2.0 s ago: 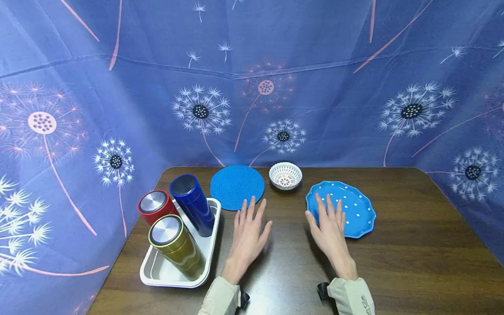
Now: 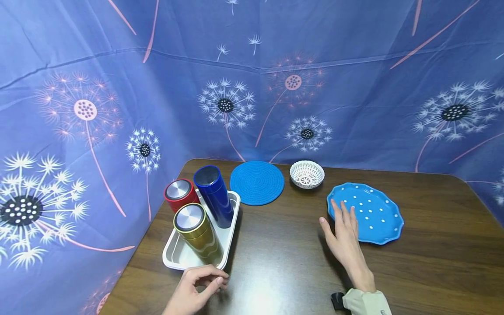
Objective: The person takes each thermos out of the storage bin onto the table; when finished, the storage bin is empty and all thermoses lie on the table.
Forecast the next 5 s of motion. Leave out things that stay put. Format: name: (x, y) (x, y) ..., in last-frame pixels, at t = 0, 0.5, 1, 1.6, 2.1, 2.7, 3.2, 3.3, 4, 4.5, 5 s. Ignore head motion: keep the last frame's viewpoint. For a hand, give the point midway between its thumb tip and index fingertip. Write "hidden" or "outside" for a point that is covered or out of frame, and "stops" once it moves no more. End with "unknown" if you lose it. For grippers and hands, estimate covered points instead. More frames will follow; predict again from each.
blue thermos: (215, 196) (215, 196) (215, 196) (215, 196) (215, 196) (215, 196) (215, 196) (215, 196) (218, 195) (232, 180) (266, 186)
left hand: (228, 281) (187, 269) (171, 246) stops
right hand: (333, 211) (330, 211) (333, 211) (331, 209) (303, 201) (257, 191) (231, 186) (226, 187) (221, 192) (235, 179) (270, 186)

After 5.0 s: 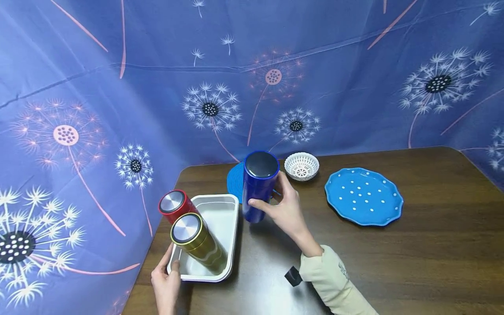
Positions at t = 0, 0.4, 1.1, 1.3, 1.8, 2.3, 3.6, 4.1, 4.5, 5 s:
blue thermos: (258, 186) (296, 194) (324, 197) stops
right hand: (262, 185) (300, 194) (329, 196) (330, 196) (330, 197) (331, 196) (324, 242) (274, 235) (236, 231) (208, 229)

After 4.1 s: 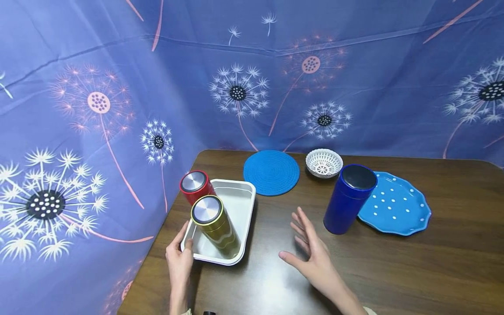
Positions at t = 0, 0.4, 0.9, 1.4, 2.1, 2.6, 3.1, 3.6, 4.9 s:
gold thermos: (215, 226) (215, 226) (215, 226) (213, 224) (217, 220) (235, 207) (273, 191) (295, 191) (303, 194)
right hand: (294, 231) (255, 222) (226, 216) (215, 223) (219, 222) (238, 207) (275, 190) (299, 191) (307, 191)

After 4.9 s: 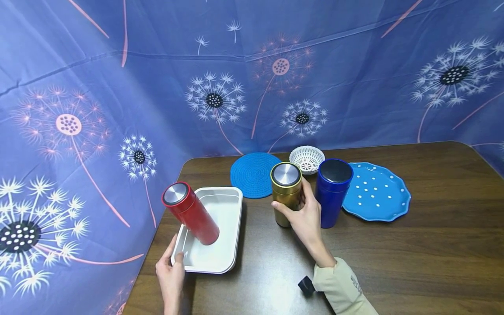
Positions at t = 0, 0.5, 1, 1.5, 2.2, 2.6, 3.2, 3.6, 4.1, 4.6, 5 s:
right hand: (288, 189) (290, 190) (288, 190) (295, 201) (291, 240) (268, 236) (246, 216) (222, 203) (197, 196) (184, 203) (183, 209)

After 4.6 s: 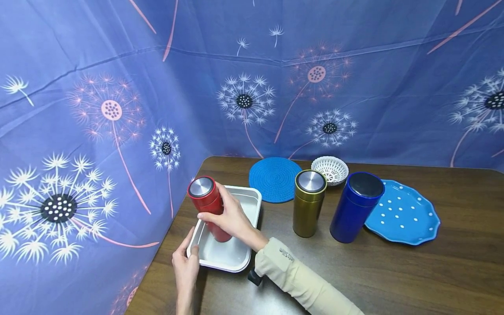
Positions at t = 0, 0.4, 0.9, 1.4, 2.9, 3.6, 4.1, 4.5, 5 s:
red thermos: (209, 207) (207, 209) (218, 204) (241, 183) (265, 191) (267, 197) stops
right hand: (207, 198) (206, 204) (217, 197) (243, 178) (265, 188) (268, 195) (271, 199) stops

